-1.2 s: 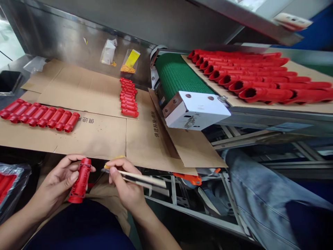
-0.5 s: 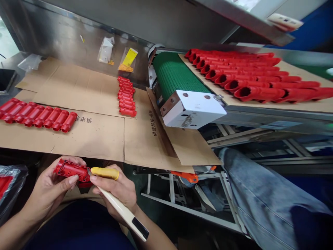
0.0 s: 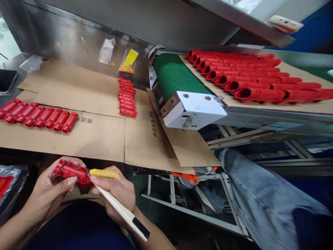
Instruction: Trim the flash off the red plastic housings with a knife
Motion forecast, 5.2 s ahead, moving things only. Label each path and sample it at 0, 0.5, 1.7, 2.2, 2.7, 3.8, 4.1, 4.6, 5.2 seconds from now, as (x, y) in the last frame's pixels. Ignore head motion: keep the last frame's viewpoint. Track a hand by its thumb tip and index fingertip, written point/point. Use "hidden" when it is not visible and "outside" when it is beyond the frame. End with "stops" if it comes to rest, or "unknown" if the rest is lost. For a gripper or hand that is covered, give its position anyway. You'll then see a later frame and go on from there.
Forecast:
cream-handled utility knife: (119, 207) (121, 205) (123, 199) (112, 216) (117, 221) (117, 203) (116, 204) (121, 204) (128, 191)
red plastic housing: (72, 172) (71, 173) (75, 171) (78, 174) (82, 179) (84, 178) (85, 180) (85, 180) (88, 187)
left hand: (78, 175)/(77, 164) (76, 175)/(76, 165) (73, 162)/(79, 149) (74, 164)/(84, 150) (83, 170)/(91, 159) (85, 176)/(83, 163) (85, 178)/(83, 165) (86, 178)/(82, 165) (86, 181)/(88, 165)
right hand: (93, 187)/(89, 180) (94, 189)/(91, 182) (94, 202)/(89, 193) (81, 204)/(75, 192) (81, 201)/(75, 201) (94, 183)/(90, 175) (94, 185)/(90, 176) (97, 184)/(92, 178) (101, 179)/(96, 176)

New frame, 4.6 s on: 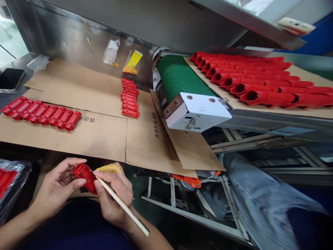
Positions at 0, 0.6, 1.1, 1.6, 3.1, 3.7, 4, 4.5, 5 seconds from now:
cream-handled utility knife: (121, 203) (128, 190) (128, 191) (128, 197) (138, 180) (154, 183) (170, 181) (128, 187) (118, 205)
red plastic housing: (86, 178) (89, 184) (88, 184) (86, 181) (85, 170) (81, 135) (80, 122) stops
red plastic housing: (131, 114) (131, 114) (131, 114) (131, 114) (131, 114) (140, 111) (141, 125) (96, 168) (86, 172)
left hand: (87, 176)/(84, 162) (88, 178)/(90, 163) (87, 179)/(89, 163) (85, 177)/(87, 160) (88, 156)/(85, 144) (126, 112)/(125, 112) (129, 130)/(126, 129) (84, 167)/(82, 164) (92, 165)/(84, 160)
right hand: (98, 182)/(94, 176) (102, 177)/(98, 174) (102, 177)/(98, 174) (102, 182)/(99, 176) (116, 174)/(114, 174) (134, 168)/(127, 170) (148, 159)/(142, 162) (107, 171)/(106, 180) (94, 185)/(97, 189)

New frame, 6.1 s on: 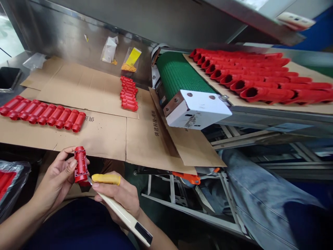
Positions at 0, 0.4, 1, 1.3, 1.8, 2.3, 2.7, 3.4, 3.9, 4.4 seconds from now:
cream-handled utility knife: (120, 212) (118, 215) (114, 218) (115, 212) (114, 216) (107, 237) (123, 211) (120, 214) (123, 212) (127, 177)
red plastic housing: (81, 165) (80, 169) (84, 173) (84, 173) (84, 173) (84, 172) (79, 165) (78, 167) (79, 167) (82, 170)
left hand: (79, 160)/(79, 150) (85, 160)/(91, 152) (90, 162)/(96, 157) (89, 162)/(96, 158) (88, 162)/(94, 158) (89, 161)/(95, 156) (80, 164)/(70, 157) (79, 167)/(68, 159) (79, 165)/(69, 157) (81, 172)/(74, 160)
right hand: (95, 196)/(91, 186) (91, 200)/(85, 192) (84, 203)/(80, 196) (88, 200)/(84, 195) (85, 201)/(79, 197) (78, 218)/(73, 211) (100, 190)/(97, 180) (99, 190)/(95, 181) (97, 189)/(95, 182) (106, 174)/(104, 170)

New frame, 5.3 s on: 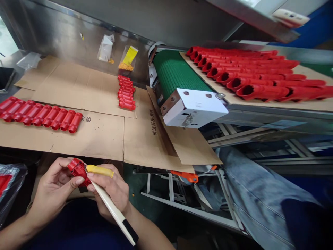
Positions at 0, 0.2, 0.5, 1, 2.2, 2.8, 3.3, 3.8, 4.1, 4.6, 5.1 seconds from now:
cream-handled utility knife: (112, 208) (112, 209) (112, 211) (115, 213) (126, 191) (120, 213) (113, 223) (121, 215) (117, 216) (117, 216) (121, 213)
red plastic housing: (80, 172) (80, 172) (80, 173) (81, 174) (74, 172) (73, 171) (75, 169) (73, 176) stops
left hand: (83, 173)/(79, 169) (84, 175)/(78, 171) (85, 175)/(78, 172) (85, 175)/(79, 170) (81, 175)/(80, 162) (84, 172)/(79, 164) (82, 170)/(77, 173) (85, 176)/(76, 167) stops
right hand: (92, 184)/(87, 176) (91, 184)/(86, 176) (92, 186)/(86, 177) (93, 190)/(88, 180) (97, 177)/(95, 176) (96, 187)/(91, 179) (95, 190)/(88, 182) (100, 185)/(96, 175) (96, 186)/(94, 176) (98, 187)/(92, 179) (99, 187)/(95, 176)

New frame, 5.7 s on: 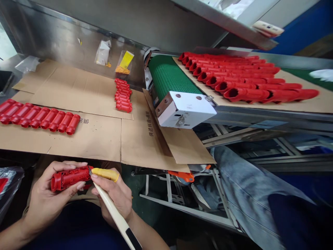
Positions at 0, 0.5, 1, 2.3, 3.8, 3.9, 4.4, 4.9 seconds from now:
cream-handled utility knife: (116, 212) (116, 211) (135, 194) (160, 183) (118, 209) (117, 209) (106, 218) (113, 214)
red plastic housing: (71, 178) (72, 178) (77, 171) (81, 125) stops
red plastic housing: (124, 108) (124, 108) (124, 108) (132, 122) (79, 173) (79, 172) (77, 169) (74, 169)
left hand: (85, 179)/(74, 172) (87, 178)/(76, 171) (83, 171)/(76, 157) (119, 128)/(118, 124) (77, 161)/(78, 168) (81, 166)/(78, 165) (80, 164)/(77, 160) (75, 162)/(75, 154)
right hand: (96, 186)/(91, 176) (97, 185)/(91, 176) (115, 172)/(113, 167) (140, 161)/(135, 162) (93, 186)/(88, 186) (94, 187)/(88, 186) (89, 187)/(85, 182) (88, 199)/(84, 190)

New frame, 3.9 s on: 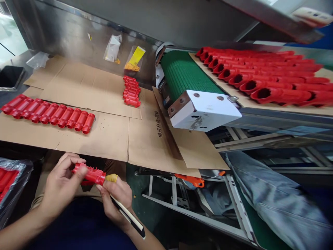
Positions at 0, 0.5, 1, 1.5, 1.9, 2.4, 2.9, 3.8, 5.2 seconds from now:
cream-handled utility knife: (125, 212) (113, 219) (122, 217) (122, 215) (123, 216) (138, 199) (118, 211) (118, 215) (127, 215)
red plastic housing: (90, 174) (89, 170) (85, 169) (84, 170) (86, 170) (86, 168) (93, 172) (94, 174) (89, 173)
left hand: (89, 165)/(85, 164) (88, 163)/(85, 158) (83, 160)/(83, 152) (83, 161)/(82, 153) (84, 160)/(84, 152) (84, 161)/(81, 153) (93, 175)/(86, 171) (94, 176)/(86, 172) (90, 171)/(86, 164)
right hand: (101, 187)/(95, 186) (96, 186)/(92, 180) (95, 199)/(92, 190) (95, 199)/(91, 193) (94, 200)/(91, 193) (116, 177)/(114, 172) (97, 186)/(94, 177) (101, 188)/(95, 179) (100, 192)/(99, 183)

